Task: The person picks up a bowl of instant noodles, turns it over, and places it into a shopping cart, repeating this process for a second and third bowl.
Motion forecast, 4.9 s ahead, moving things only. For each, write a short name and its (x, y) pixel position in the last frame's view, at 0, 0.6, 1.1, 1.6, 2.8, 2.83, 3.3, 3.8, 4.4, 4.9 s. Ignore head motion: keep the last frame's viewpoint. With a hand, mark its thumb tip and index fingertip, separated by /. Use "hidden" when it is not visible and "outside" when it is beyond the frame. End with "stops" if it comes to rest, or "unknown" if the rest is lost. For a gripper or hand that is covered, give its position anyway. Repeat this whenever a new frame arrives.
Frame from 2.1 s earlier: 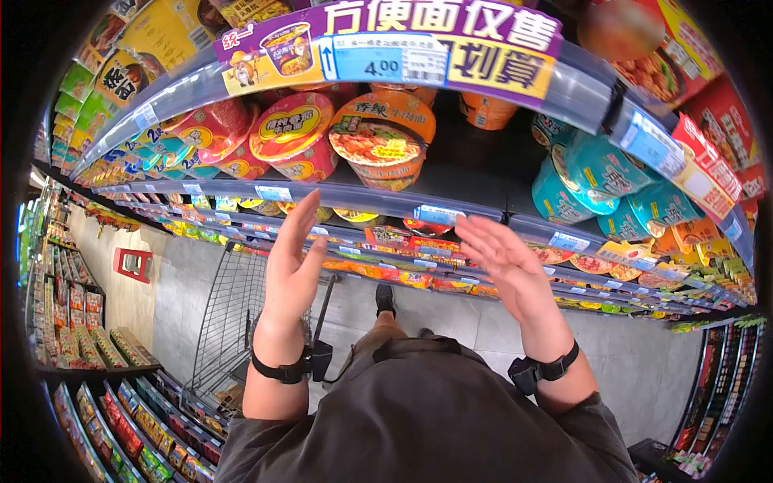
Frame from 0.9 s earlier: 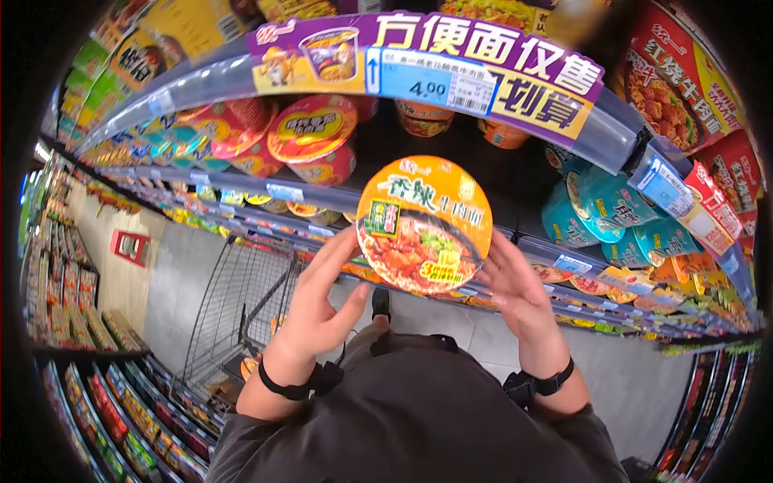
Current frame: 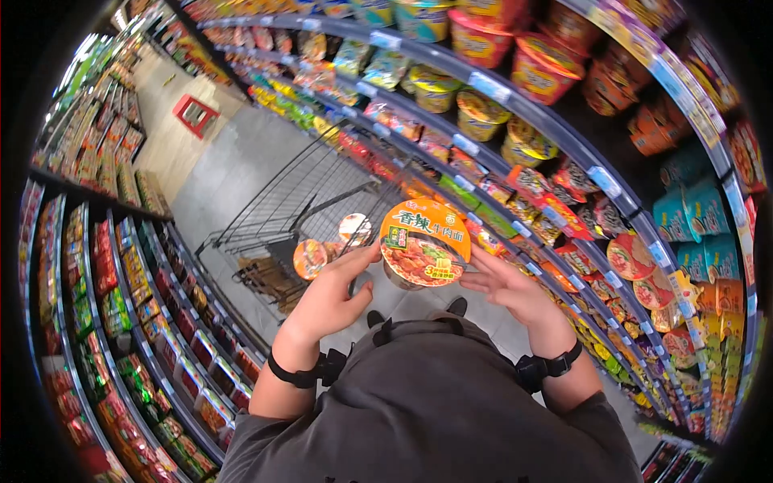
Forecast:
orange spicy beef noodle bowl: (425, 244) (264, 286) (278, 242) (325, 211) (348, 227) stops
left hand: (366, 288)/(382, 245) (243, 326)/(238, 293) (255, 273)/(252, 241) (306, 213)/(307, 216) (331, 225)/(328, 229) (331, 225)/(328, 229) (323, 223)/(320, 226) (250, 249)/(250, 238) (257, 256)/(260, 242) (362, 209)/(370, 193)
right hand: (490, 297)/(470, 242) (305, 308)/(294, 276) (303, 248)/(303, 228) (337, 200)/(335, 202) (352, 221)/(352, 224) (352, 221)/(351, 223) (348, 214)/(351, 218) (361, 190)/(357, 192) (421, 258)/(412, 248) (540, 288)/(532, 273)

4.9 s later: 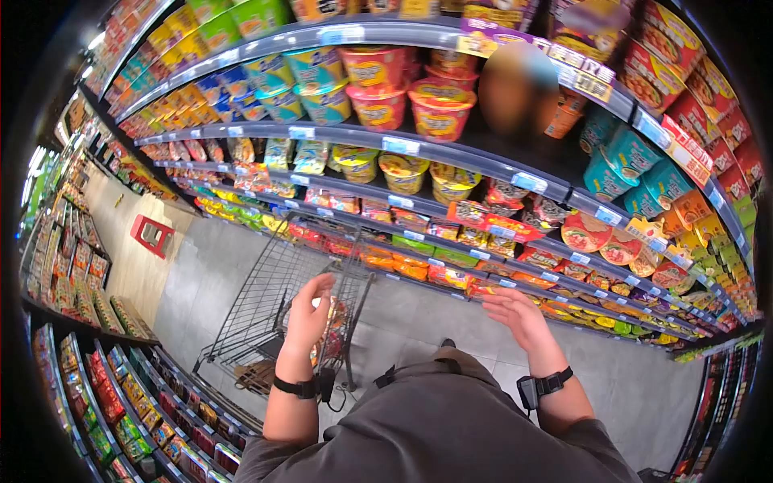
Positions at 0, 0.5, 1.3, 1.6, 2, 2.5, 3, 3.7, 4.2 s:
pink tomato beef noodle bowl: (441, 109) (441, 109) (441, 109) (440, 112) (453, 108) (473, 190) (439, 281) (285, 372) (281, 341)
left hand: (327, 293)/(329, 277) (416, 242)/(419, 222) (407, 133)/(405, 105) (412, 130)/(409, 102) (419, 136)/(419, 96) (447, 242)/(438, 195) (419, 323)/(404, 282) (276, 406)/(264, 380) (269, 364)/(259, 346)
right hand: (506, 300)/(494, 291) (566, 270)/(552, 260) (511, 142)/(497, 121) (485, 137)/(480, 109) (500, 138)/(491, 110) (533, 220)/(510, 188) (492, 287)/(464, 269) (307, 362)/(303, 357) (294, 334)/(296, 330)

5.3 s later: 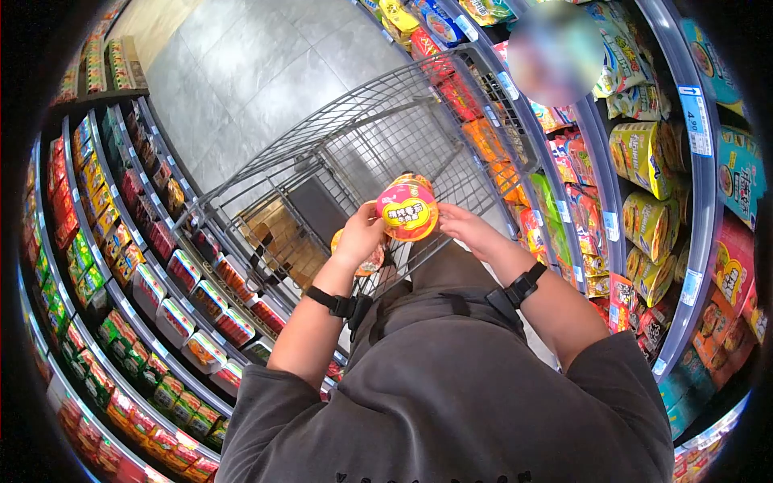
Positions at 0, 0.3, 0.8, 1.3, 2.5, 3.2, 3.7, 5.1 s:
orange spicy beef noodle bowl: (356, 250) (356, 250) (359, 249) (345, 269) (587, 441) (650, 423) (686, 390) (681, 379)
left hand: (383, 220)/(378, 205) (379, 224)/(378, 209) (335, 252)/(327, 239) (315, 287)/(304, 259) (567, 474)/(620, 423) (623, 440)/(659, 425) (670, 403)/(700, 382) unknown
right hand: (440, 224)/(430, 207) (437, 223)/(428, 207) (393, 262)/(387, 259) (368, 280)/(362, 272) (583, 475)/(602, 451) (615, 452)/(642, 429) (655, 425)/(676, 404) unknown

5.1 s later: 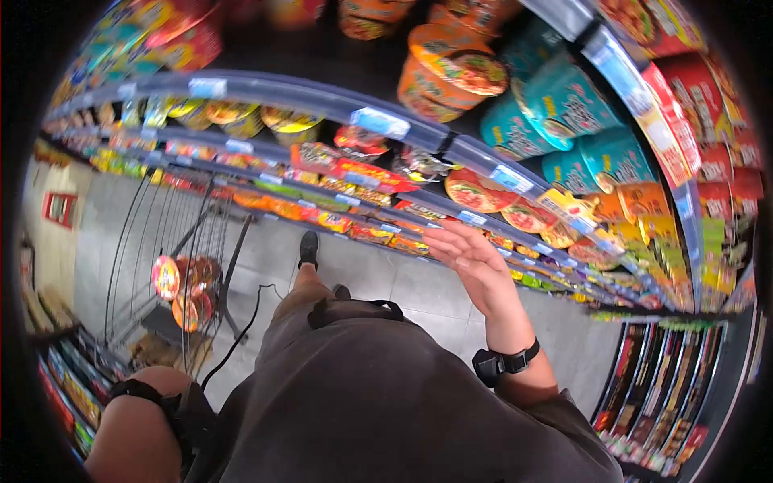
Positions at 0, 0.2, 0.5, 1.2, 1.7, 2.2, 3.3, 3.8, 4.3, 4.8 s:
pink tomato beef noodle bowl: (169, 278) (169, 278) (169, 278) (169, 278) (169, 278) (169, 278) (110, 306) (103, 345) (154, 299) (278, 172)

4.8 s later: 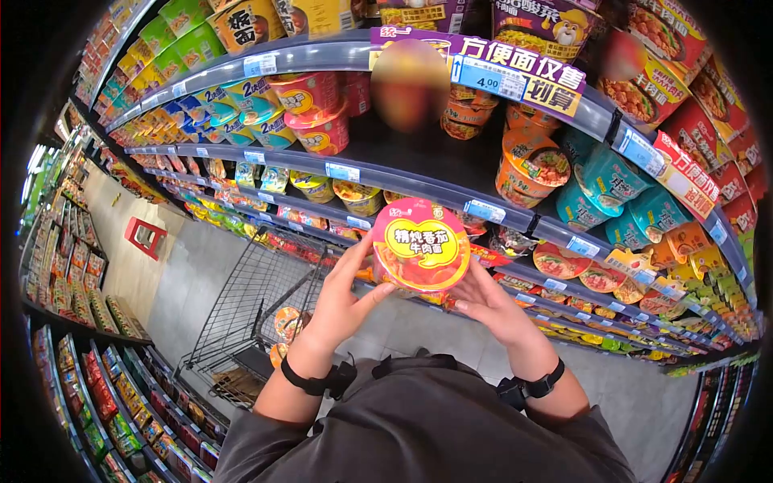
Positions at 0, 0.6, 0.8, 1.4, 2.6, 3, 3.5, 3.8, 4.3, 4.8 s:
pink tomato beef noodle bowl: (422, 246) (421, 139) (417, 128) (388, 134) (379, 131) stops
orange spicy beef noodle bowl: (280, 355) (280, 355) (280, 355) (280, 355) (280, 355) (280, 355) (280, 355) (280, 355) (279, 357) (296, 357)
left hand: (391, 288)/(371, 232) (388, 173)/(375, 137) (386, 150)/(378, 121) (356, 150)/(354, 121) (265, 318)/(246, 291) (222, 376)/(201, 357) (206, 419)/(191, 407) (218, 409)/(207, 397) (259, 370)/(255, 365) (275, 363)/(273, 363)
right hand: (456, 305)/(457, 249) (447, 199)/(459, 147) (440, 175)/(454, 131) (409, 170)/(422, 134) (444, 276)/(430, 264) (376, 307)/(362, 298) (255, 355)/(253, 352) (244, 360)/(247, 357) (273, 349)/(280, 349) (281, 353)/(287, 353)

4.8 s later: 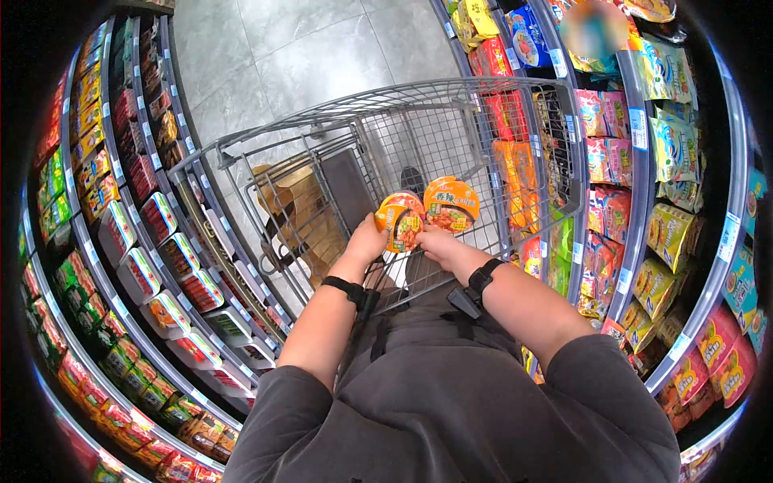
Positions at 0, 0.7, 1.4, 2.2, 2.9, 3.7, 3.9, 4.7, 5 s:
orange spicy beef noodle bowl: (401, 221) (384, 256) (452, 389) (591, 419) (645, 423) (667, 399) stops
left hand: (383, 231)/(371, 214) (346, 288)/(335, 245) (418, 460)/(432, 432) (579, 447)/(610, 435) (622, 437)/(652, 436) (654, 406)/(681, 396) (652, 403)/(678, 392) (605, 414)/(629, 407) (584, 420)/(605, 413)
right hand: (411, 238)/(409, 229) (410, 263)/(406, 256) (507, 433)/(479, 426) (585, 449)/(586, 430) (613, 462)/(631, 438) (638, 434)/(657, 416) (637, 431)/(656, 413) (597, 427)/(602, 415) (587, 426)/(589, 414)

